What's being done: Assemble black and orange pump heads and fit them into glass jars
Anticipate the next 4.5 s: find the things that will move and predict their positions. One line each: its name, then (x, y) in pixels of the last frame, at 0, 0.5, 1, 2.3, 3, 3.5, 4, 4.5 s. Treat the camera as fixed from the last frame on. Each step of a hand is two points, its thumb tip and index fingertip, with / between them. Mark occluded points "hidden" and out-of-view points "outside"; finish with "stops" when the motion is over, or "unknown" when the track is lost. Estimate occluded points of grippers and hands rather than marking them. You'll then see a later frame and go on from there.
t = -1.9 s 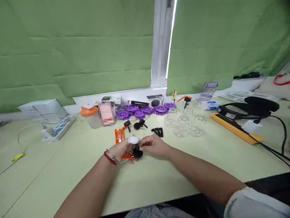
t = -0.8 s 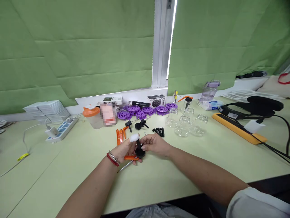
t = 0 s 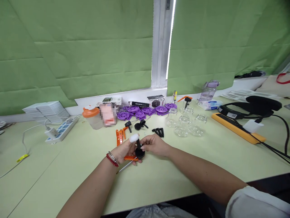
black pump head with orange lever: (140, 153) (139, 155) (139, 154) (139, 154) (139, 148) (132, 130) (136, 134) hidden
left hand: (138, 134)/(146, 147) (141, 139)/(147, 144) (141, 140)/(147, 144) (140, 140)/(147, 144) (135, 132)/(144, 137) (131, 141)/(131, 127) (138, 136)/(133, 128) unknown
right hand: (140, 149)/(140, 147) (141, 153)/(142, 149) (141, 153)/(142, 148) (142, 151)/(142, 150) (142, 144)/(141, 139) (141, 144)/(142, 152) (147, 136)/(145, 140) (146, 139)/(143, 135)

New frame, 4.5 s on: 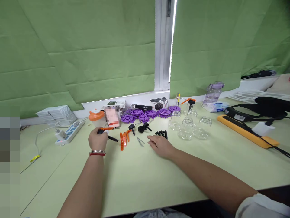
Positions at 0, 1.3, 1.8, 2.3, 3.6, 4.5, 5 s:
black pump head with metal spout: (132, 127) (133, 123) (122, 124) (108, 127) (134, 133) (141, 137) (138, 136)
orange plastic lever: (128, 134) (128, 134) (128, 134) (124, 135) (153, 127) (147, 133) (144, 134)
right hand: (150, 142)/(146, 138) (149, 147)/(147, 147) (138, 147)/(133, 146) (129, 141)/(129, 144) (157, 133)/(155, 134) (152, 138)/(149, 137) (151, 141)/(148, 138)

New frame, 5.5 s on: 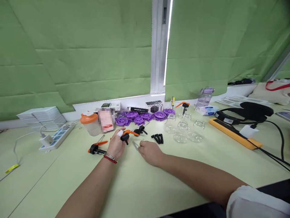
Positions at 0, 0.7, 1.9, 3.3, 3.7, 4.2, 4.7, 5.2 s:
black pump head with metal spout: (125, 137) (124, 138) (140, 147) (128, 138) (128, 138) (130, 137) stops
orange plastic lever: (131, 133) (129, 132) (140, 143) (132, 131) (131, 130) (133, 130) stops
black plastic pump tube: (161, 138) (161, 138) (161, 138) hidden (157, 130) (145, 142) (142, 141) (142, 142)
left hand: (124, 131)/(125, 128) (122, 131)/(124, 130) (142, 139)/(142, 141) (135, 135)/(133, 135) (134, 135)/(132, 135) (136, 135)/(134, 135) (139, 144)/(135, 135) (139, 143)/(135, 136)
right hand: (141, 152)/(141, 154) (142, 147)/(141, 149) (141, 138)/(138, 140) (163, 137)/(162, 135) (159, 132)/(159, 133) (146, 142)/(148, 143) (145, 142)/(143, 143) (145, 143)/(142, 143)

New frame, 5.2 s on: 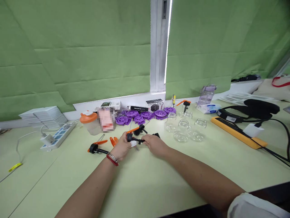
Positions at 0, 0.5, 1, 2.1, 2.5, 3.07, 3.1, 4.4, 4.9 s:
black pump head with metal spout: (130, 137) (129, 137) (130, 137) (130, 138) (130, 133) (134, 132) (134, 132) (137, 138) (137, 152)
orange plastic lever: (133, 130) (133, 130) (134, 131) (134, 132) (132, 131) (132, 127) (133, 127) hidden (127, 156)
black plastic pump tube: (141, 141) (140, 142) (141, 142) (141, 142) (140, 140) (140, 144) (140, 144) (141, 146) (139, 147)
left hand: (138, 142)/(134, 135) (137, 143)/(133, 135) (138, 143)/(133, 136) (139, 143)/(134, 136) (138, 139)/(130, 129) (146, 151)/(133, 124) (146, 152)/(133, 124) (145, 152)/(137, 128) (138, 146)/(142, 138)
right hand: (144, 142)/(141, 142) (144, 143)/(138, 141) (144, 143)/(138, 141) (144, 143)/(138, 141) (141, 143)/(134, 137) (140, 142)/(136, 141) (140, 142)/(136, 142) (140, 141)/(136, 145) (147, 145)/(145, 146)

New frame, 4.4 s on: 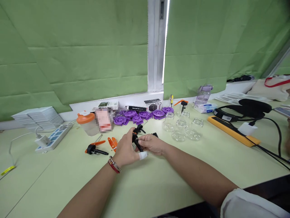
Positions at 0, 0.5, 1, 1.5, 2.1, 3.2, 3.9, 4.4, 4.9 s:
black pump head with metal spout: (135, 139) (135, 153) stops
left hand: (143, 152)/(136, 128) (137, 146)/(140, 138) (137, 147)/(141, 142) (137, 144)/(142, 144) stops
right hand: (138, 141)/(135, 145) (146, 145)/(143, 146) (146, 146)/(146, 146) (139, 144)/(140, 144) (138, 150)/(137, 149) (135, 154)/(138, 151) stops

